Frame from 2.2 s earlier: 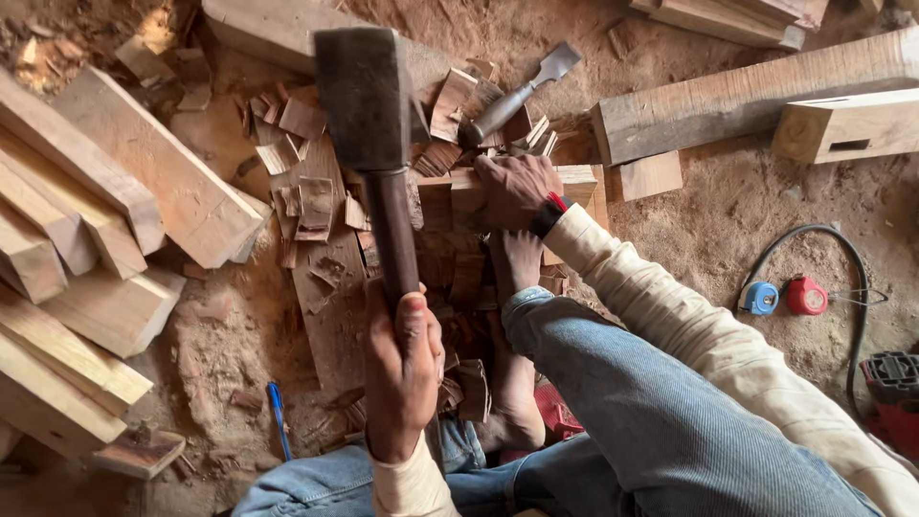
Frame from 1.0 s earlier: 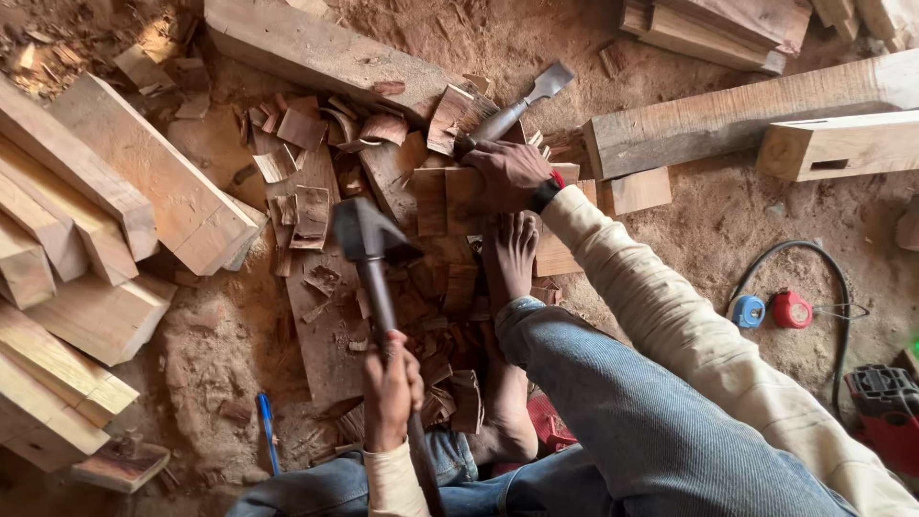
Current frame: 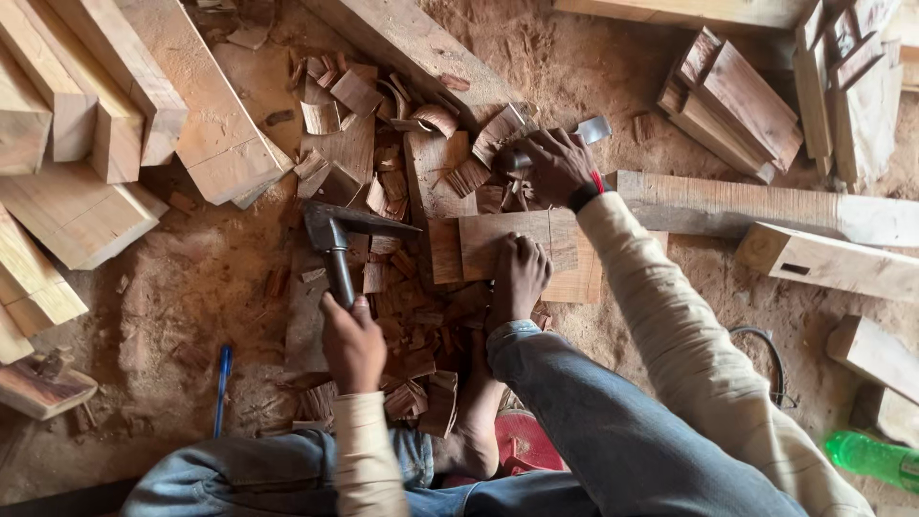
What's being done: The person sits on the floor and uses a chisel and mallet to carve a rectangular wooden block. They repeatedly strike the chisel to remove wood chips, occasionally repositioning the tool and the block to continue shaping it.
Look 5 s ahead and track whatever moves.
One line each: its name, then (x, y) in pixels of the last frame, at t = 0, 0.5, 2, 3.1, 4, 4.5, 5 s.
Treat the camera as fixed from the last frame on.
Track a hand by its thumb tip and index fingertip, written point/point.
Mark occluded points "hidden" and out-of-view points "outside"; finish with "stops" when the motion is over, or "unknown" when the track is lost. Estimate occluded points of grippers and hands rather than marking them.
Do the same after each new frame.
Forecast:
adze with steel head and dark wooden handle: (342, 276) (375, 347) (462, 389) stops
wide-bladed chisel: (553, 148) (565, 101) (429, 308) (459, 326) (467, 323) (471, 308) (465, 322)
left hand: (354, 295)/(330, 290) (397, 358)/(392, 354) (444, 360)/(416, 327) (466, 359)/(445, 327) (469, 325)/(452, 288) (472, 318)/(456, 284) (464, 342)/(443, 306)
right hand: (528, 165)/(512, 141) (543, 115)/(575, 72) (492, 265)/(483, 217) (479, 264)/(474, 201) (485, 263)/(483, 188) (489, 246)/(479, 198) (487, 254)/(474, 204)

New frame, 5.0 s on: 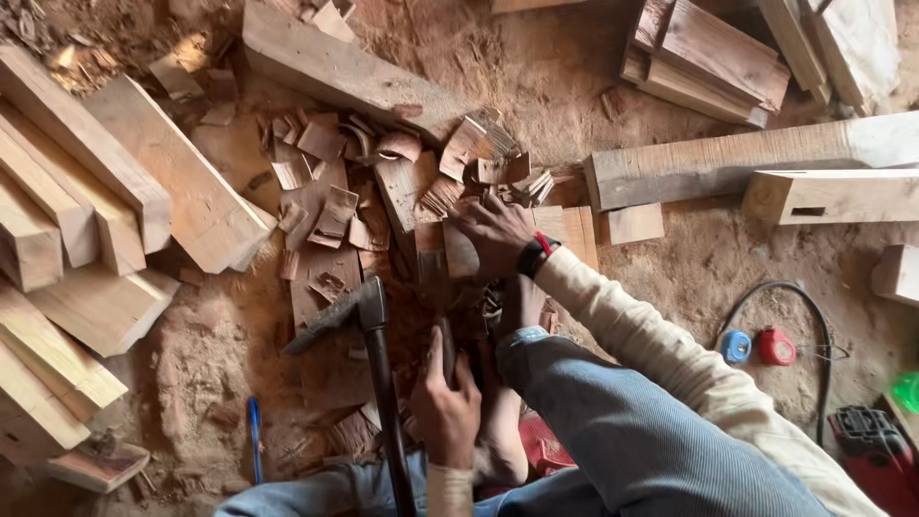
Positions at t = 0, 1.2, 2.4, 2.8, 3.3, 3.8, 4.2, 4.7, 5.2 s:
wide-bladed chisel: (442, 322) (442, 325) (430, 302) (304, 268) (299, 245) stops
short rectangular wooden block with notched end: (490, 244) (490, 247) (489, 235) (482, 235) (486, 255) (480, 265) (489, 235) (495, 232) (506, 233)
left hand: (452, 342)/(427, 312) (450, 323)/(428, 292) (437, 340)/(421, 312) (348, 305)/(313, 298) (430, 290)/(399, 242) (453, 334)/(449, 306) (435, 294)/(438, 297) (419, 256)/(408, 237) (390, 409)/(376, 414)
right hand: (477, 257)/(452, 213) (468, 257)/(451, 205) (468, 276)/(452, 198) (456, 244)/(452, 196) (500, 272)/(498, 229) (504, 292)/(506, 252) (475, 281)/(472, 270) (474, 255)/(461, 195) (483, 240)/(496, 209)

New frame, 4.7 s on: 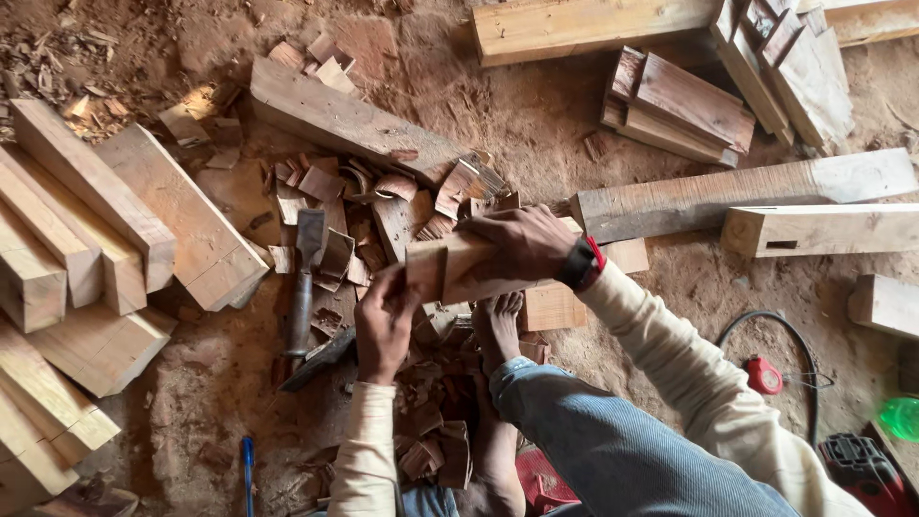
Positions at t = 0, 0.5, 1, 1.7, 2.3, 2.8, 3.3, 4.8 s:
adze with steel head and dark wooden handle: (342, 353) (376, 391) (369, 362) (412, 274) (423, 280) (424, 278) (427, 280) (405, 244)
left hand: (417, 285)/(407, 267) (390, 437)/(377, 444) (382, 430)/(388, 414) (422, 342)/(440, 348) (431, 330)/(440, 354) (432, 322)/(440, 342) (430, 318)/(440, 336) (417, 331)/(428, 336)
right hand: (468, 283)/(455, 228) (478, 270)/(491, 241) (475, 273)/(489, 247) (468, 282)/(472, 235) (470, 280)/(472, 229) (467, 278)/(473, 218) (468, 281)/(475, 232) (473, 288)/(480, 235)

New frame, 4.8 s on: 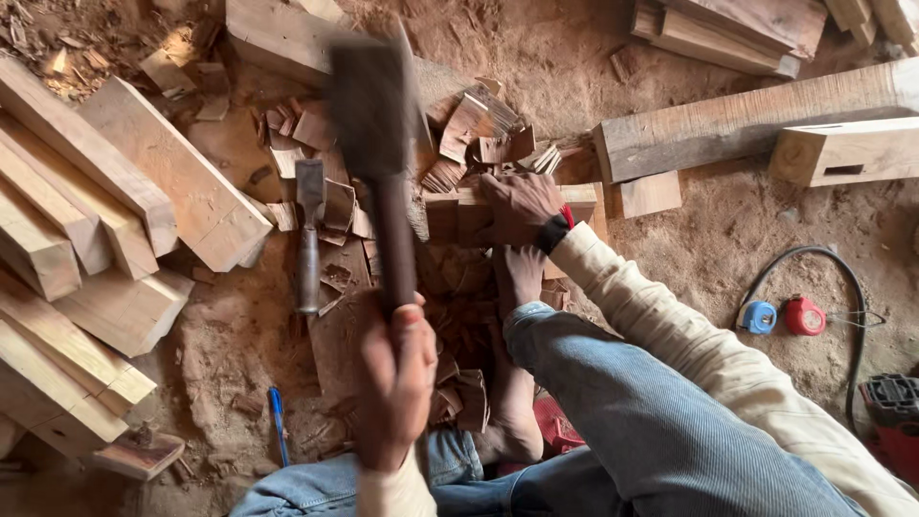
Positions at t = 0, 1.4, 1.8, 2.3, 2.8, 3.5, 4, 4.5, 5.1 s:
adze with steel head and dark wooden handle: (391, 215) (438, 286) (403, 286) (397, 237) (384, 223) (432, 271) (429, 252) (428, 242) (410, 228)
short rectangular wooden block with notched end: (505, 215) (516, 218) (507, 214) (505, 219) (507, 219) (523, 225) (514, 216) stops
left hand: (412, 311)/(426, 313) (442, 335)/(446, 342) (414, 331)/(431, 323) (420, 319)/(438, 322) (411, 317)/(429, 318) (440, 303)/(446, 321) (442, 300)/(446, 316) (442, 296)/(449, 320) (424, 301)/(442, 303)
right hand: (484, 240)/(491, 180) (490, 218)/(493, 175) (491, 227)/(491, 183) (492, 239)/(491, 180) (487, 239)/(492, 181) (500, 211)/(493, 169) (496, 227)/(488, 164) (493, 235)/(492, 171) (486, 239)/(498, 182)

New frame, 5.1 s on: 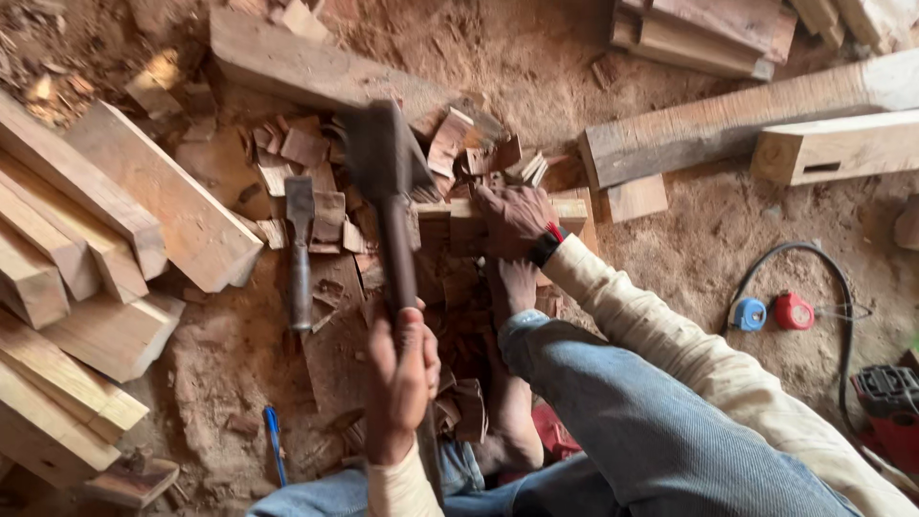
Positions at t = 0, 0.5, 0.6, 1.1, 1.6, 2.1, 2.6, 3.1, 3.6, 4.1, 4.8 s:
adze with steel head and dark wooden handle: (396, 241) (404, 238) (381, 217) (356, 220) (382, 236) (387, 229) (395, 229) (402, 240) (415, 254) (404, 255) (384, 215)
left hand: (413, 312)/(432, 313) (417, 314)/(431, 318) (399, 331)/(415, 321) (379, 329)/(395, 321) (400, 331)/(413, 328) (404, 328)/(416, 320) (406, 326)/(420, 321) (411, 319)/(427, 316) (429, 323)/(438, 329) (424, 319)/(435, 319) (405, 336)/(417, 327)
right hand: (476, 248)/(484, 192) (485, 249)/(484, 190) (489, 251)/(481, 189) (481, 249)/(486, 191) (480, 250)/(484, 188) (475, 252)/(482, 183) (494, 253)/(485, 183) (495, 248)/(489, 194) (488, 237)/(492, 195) (487, 240)/(491, 188) (488, 252)/(492, 188)

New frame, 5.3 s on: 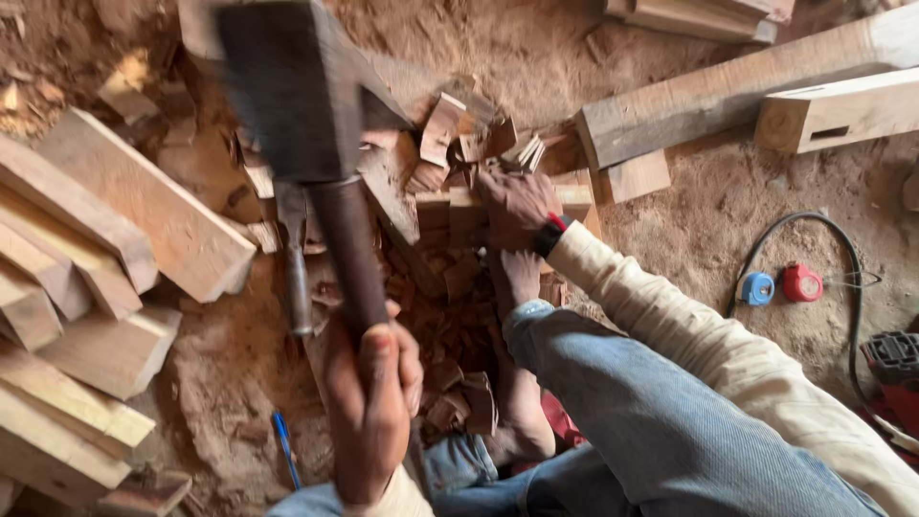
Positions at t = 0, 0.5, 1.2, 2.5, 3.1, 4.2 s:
adze with steel head and dark wooden handle: (340, 215) (375, 229) (376, 217) (425, 260) (442, 271) (428, 376)
left hand: (377, 335)/(394, 325) (400, 326)/(415, 320) (409, 321)/(421, 317) (439, 315)/(449, 329) (443, 335)/(440, 351) (317, 307)/(287, 296)
right hand: (494, 228)/(488, 176) (481, 230)/(490, 176) (477, 233)/(488, 180) (479, 227)/(490, 172) (496, 229)/(500, 181) (469, 249)/(442, 178)

